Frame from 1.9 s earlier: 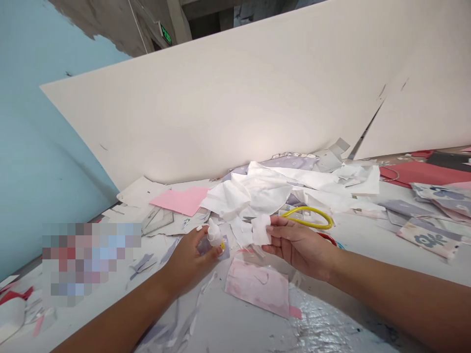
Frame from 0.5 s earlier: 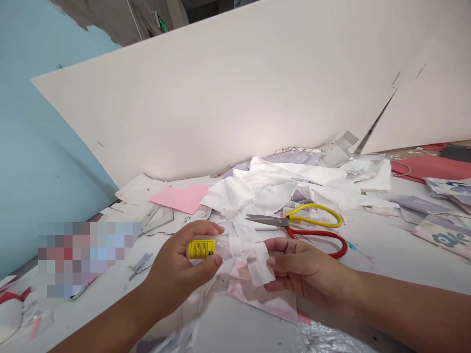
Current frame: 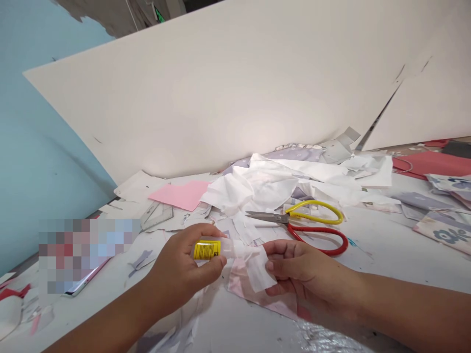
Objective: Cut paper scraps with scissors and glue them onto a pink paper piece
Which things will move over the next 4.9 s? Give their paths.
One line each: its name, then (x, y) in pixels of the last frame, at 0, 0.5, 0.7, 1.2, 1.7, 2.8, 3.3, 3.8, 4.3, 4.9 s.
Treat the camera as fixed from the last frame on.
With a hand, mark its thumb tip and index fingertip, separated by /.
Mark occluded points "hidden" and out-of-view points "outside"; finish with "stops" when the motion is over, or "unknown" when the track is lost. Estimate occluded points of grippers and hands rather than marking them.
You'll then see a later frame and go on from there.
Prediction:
small glue bottle with yellow label: (215, 250) (216, 252) (214, 250) (206, 236) (209, 229) (257, 197) (258, 205) stops
small white paper piece: (260, 270) (259, 271) (259, 271) (259, 269) (262, 258) (259, 263) stops
left hand: (220, 255)/(219, 241) (220, 255)/(219, 243) (221, 254)/(217, 241) (216, 243)/(185, 225) (213, 236)/(199, 207) (261, 198)/(253, 178) (261, 204)/(254, 187) stops
right hand: (261, 267)/(258, 253) (260, 267)/(260, 256) (261, 268)/(260, 254) (260, 267)/(257, 254) (266, 260)/(266, 245) (268, 270)/(256, 245) (264, 265)/(255, 247) stops

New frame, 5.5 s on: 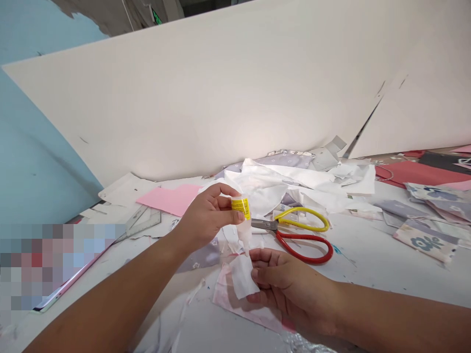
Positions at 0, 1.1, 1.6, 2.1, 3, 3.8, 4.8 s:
small glue bottle with yellow label: (242, 217) (238, 210) (241, 216) (241, 216) (241, 215) (238, 214) (232, 207)
small white paper piece: (244, 277) (243, 275) (244, 275) (244, 275) (245, 274) (246, 272) (250, 260)
left hand: (245, 216)/(238, 199) (240, 210)/(232, 192) (243, 215)/(236, 198) (242, 214)/(234, 197) (243, 213)/(234, 197) (240, 211)/(230, 194) (234, 206)/(223, 189)
right hand: (247, 277)/(240, 259) (246, 276)/(241, 259) (247, 276)/(241, 257) (248, 278)/(239, 258) (247, 275)/(240, 259) (249, 272)/(244, 256) (255, 262)/(250, 245)

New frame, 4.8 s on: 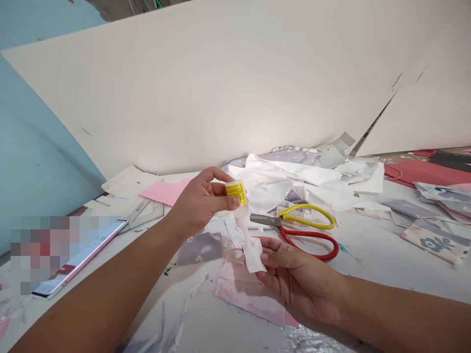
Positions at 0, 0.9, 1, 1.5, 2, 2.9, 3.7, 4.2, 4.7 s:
small glue bottle with yellow label: (238, 202) (236, 201) (237, 202) (242, 206) (244, 210) (247, 212) (248, 215) stops
small white paper piece: (254, 255) (255, 253) (256, 253) (257, 250) (256, 248) (253, 248) (249, 247) stops
left hand: (240, 200)/(229, 183) (237, 200)/(227, 181) (238, 200)/(228, 182) (244, 207)/(232, 187) (247, 210)/(236, 190) (250, 213)/(238, 192) (250, 216)/(241, 195) unknown
right hand: (259, 258)/(255, 240) (261, 257)/(263, 238) (262, 257)/(264, 237) (263, 254)/(267, 236) (262, 252)/(264, 235) (266, 258)/(255, 234) (271, 269)/(257, 237) (281, 277)/(258, 238) (283, 279)/(261, 239)

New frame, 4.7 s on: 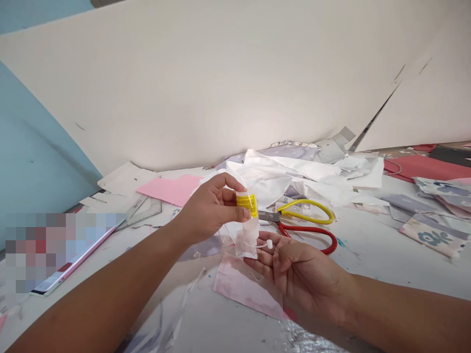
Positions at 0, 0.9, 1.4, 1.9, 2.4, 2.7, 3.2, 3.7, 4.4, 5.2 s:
small glue bottle with yellow label: (248, 213) (252, 214) (257, 219) (263, 218) (206, 184) (213, 212) hidden hidden (209, 218) (209, 222)
left hand: (251, 213)/(242, 194) (255, 217)/(245, 198) (262, 223)/(251, 204) (268, 228)/(256, 211) (211, 173)/(207, 169) (210, 215)/(213, 210) (221, 236)/(216, 234) (204, 233)/(218, 233) (200, 218)/(215, 212) (185, 260)/(203, 255)
right hand: (281, 274)/(259, 234) (256, 259)/(255, 234) (260, 258)/(260, 234) (262, 260)/(256, 232) (265, 258)/(265, 229) (264, 260)/(264, 230) (263, 260)/(264, 231) (265, 261)/(264, 232) (265, 277)/(249, 247) (266, 292)/(252, 255)

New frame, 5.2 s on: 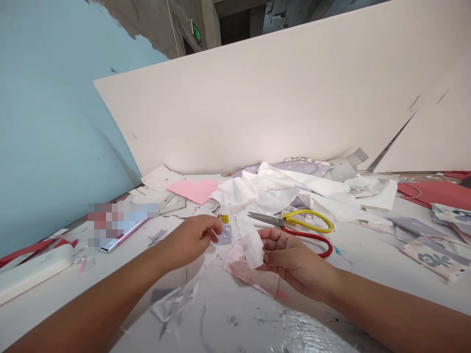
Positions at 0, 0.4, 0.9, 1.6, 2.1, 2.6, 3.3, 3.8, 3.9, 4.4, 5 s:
small white paper piece: (252, 248) (252, 251) (249, 253) (248, 258) (248, 259) (248, 259) (242, 261) stops
left hand: (207, 237)/(220, 237) (236, 254)/(242, 254) (237, 242)/(234, 249) (225, 240)/(223, 247) (225, 241)/(223, 249) (224, 245)/(223, 256) (231, 263)/(231, 272) (236, 257)/(235, 267) (237, 257)/(235, 266) (237, 258)/(234, 270) (238, 263)/(238, 274)
right hand: (262, 260)/(255, 238) (261, 263)/(252, 240) (260, 263)/(254, 241) (266, 248)/(257, 238) (260, 263)/(264, 273) (261, 263)/(265, 273) (266, 263)/(258, 261) (280, 242)/(277, 248) (275, 242)/(273, 248) (253, 262)/(256, 270) (251, 264)/(257, 270)

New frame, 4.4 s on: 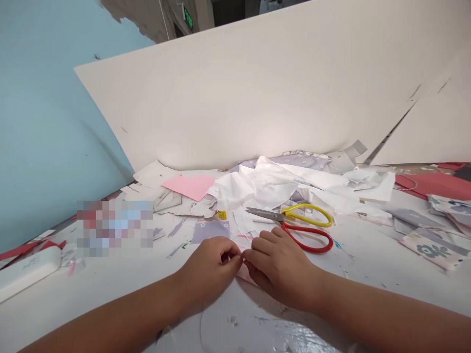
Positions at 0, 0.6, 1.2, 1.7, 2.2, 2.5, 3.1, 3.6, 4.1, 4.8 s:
left hand: (236, 257)/(233, 270) (237, 261)/(237, 273) (232, 247)/(234, 253) (234, 248)/(234, 253) (232, 246)/(230, 253) (230, 245)/(229, 252) stops
right hand: (252, 260)/(255, 268) (251, 262)/(257, 268) (254, 264)/(258, 271) (253, 266)/(257, 272) (253, 267)/(256, 272) (252, 268)/(256, 273) (257, 242)/(253, 244) (254, 222)/(256, 228) (282, 216)/(266, 209) (288, 220)/(281, 223)

